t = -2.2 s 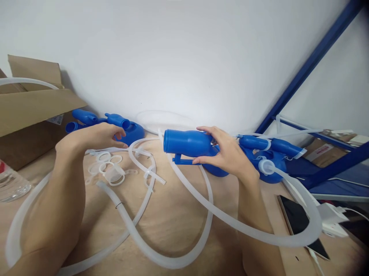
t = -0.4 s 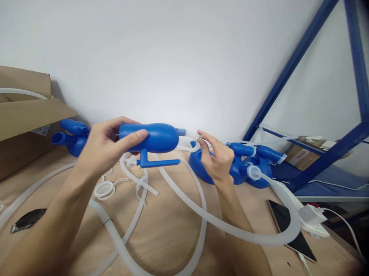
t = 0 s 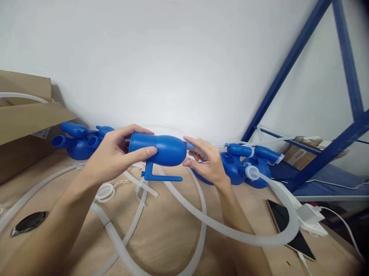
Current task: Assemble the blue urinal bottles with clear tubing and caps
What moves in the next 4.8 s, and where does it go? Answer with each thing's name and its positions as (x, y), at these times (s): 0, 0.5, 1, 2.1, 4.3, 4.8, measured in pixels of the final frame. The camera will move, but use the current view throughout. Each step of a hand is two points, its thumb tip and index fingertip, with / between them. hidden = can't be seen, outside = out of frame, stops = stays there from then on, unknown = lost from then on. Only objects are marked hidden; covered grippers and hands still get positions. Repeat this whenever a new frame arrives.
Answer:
blue urinal funnel with hook: (160, 150) (166, 148) (147, 134) (212, 155) (216, 158) (221, 162)
blue urinal bottle: (202, 172) (202, 172) (202, 172) (206, 169) (208, 174) (210, 178)
clear tube with cap: (167, 128) (177, 130) (198, 162) (172, 179) (163, 187) (167, 194)
left hand: (161, 147)/(155, 139) (161, 149)/(156, 135) (150, 141)/(137, 121) (197, 145)/(201, 143) (183, 138)/(184, 133) (196, 156)/(183, 156)
right hand: (179, 160)/(181, 138) (183, 151)/(211, 162) (237, 138)/(248, 152) (209, 168)/(213, 165) (214, 172)/(214, 168) (217, 173)/(219, 170)

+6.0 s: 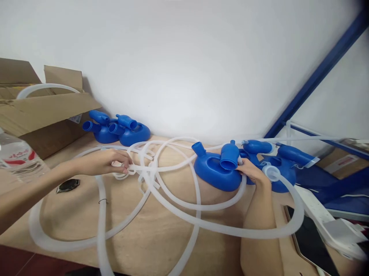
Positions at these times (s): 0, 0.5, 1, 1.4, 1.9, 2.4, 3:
clear tube with cap: (176, 200) (176, 201) (180, 201) (177, 188) (158, 173) (168, 156) (154, 207)
clear tube with cap: (199, 222) (199, 222) (199, 222) (201, 209) (190, 163) (192, 154) (183, 199)
right hand: (225, 167)/(234, 167) (240, 155)/(243, 143) (265, 138)/(274, 119) (245, 136)/(249, 120) (242, 140)/(241, 129) (251, 147)/(247, 141) (250, 152)/(270, 144)

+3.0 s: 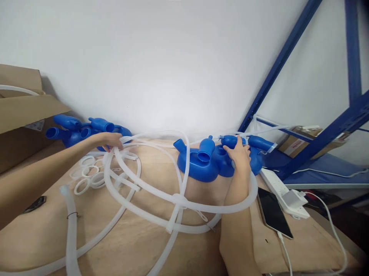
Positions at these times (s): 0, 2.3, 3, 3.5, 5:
blue urinal funnel with hook: (232, 141) (245, 111) (197, 127) (188, 131) (193, 133)
clear tube with cap: (135, 209) (145, 231) stops
clear tube with cap: (167, 197) (176, 211) (174, 220) (172, 217) (175, 213)
translucent white funnel cap: hidden (262, 104) (224, 125) (218, 129) (222, 130)
left hand: (127, 149)/(124, 143) (223, 119)/(223, 119) (178, 127)/(169, 124) (174, 140)/(169, 127) (187, 141)/(175, 145)

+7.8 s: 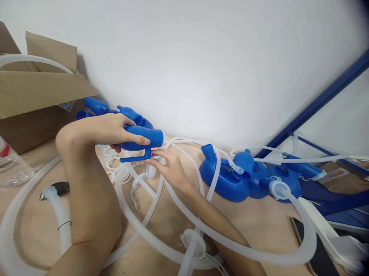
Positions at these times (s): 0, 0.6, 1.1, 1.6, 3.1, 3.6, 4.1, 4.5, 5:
blue urinal funnel with hook: (141, 138) (144, 139) (147, 140) (146, 140) (210, 135) (294, 201) (275, 181) (273, 175) (272, 175)
blue urinal bottle: (259, 182) (259, 182) (259, 182) (259, 182) hidden (268, 198) (255, 195) stops
clear tube with cap: (202, 226) (202, 226) (202, 226) (202, 226) (202, 226) (202, 226) (202, 226) (208, 250) (215, 250)
translucent white funnel cap: (160, 159) (166, 152) (169, 142) (169, 143) hidden hidden hidden hidden hidden
right hand: (146, 159)/(146, 156) (150, 162)/(157, 154) (155, 158)/(158, 156) (163, 146)/(165, 147) unknown

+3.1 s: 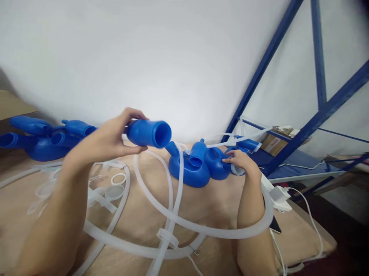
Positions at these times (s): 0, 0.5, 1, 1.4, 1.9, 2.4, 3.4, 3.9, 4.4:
blue urinal funnel with hook: (148, 133) (227, 172) (226, 160) (225, 156) stops
blue urinal bottle: hidden (230, 176) (221, 177) (221, 175) stops
clear tube with cap: (179, 221) (179, 221) (179, 221) (186, 238) (191, 235) (194, 237) (198, 228) (200, 231) (211, 231)
left hand: (149, 145)/(148, 118) (219, 157)/(236, 167) (222, 150)/(235, 160) (219, 151)/(236, 149) (216, 159)/(215, 156) stops

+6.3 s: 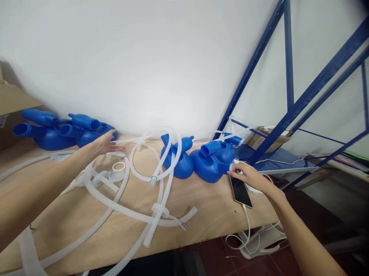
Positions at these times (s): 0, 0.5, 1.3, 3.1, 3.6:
left hand: (121, 127)/(121, 135) (187, 162)/(188, 157) (212, 171)/(218, 160) (41, 198)/(53, 187) (42, 237)/(73, 217)
right hand: (226, 171)/(235, 177) (226, 172)/(234, 176) (227, 159)/(232, 170) (162, 239)/(163, 217) (161, 181)/(164, 184)

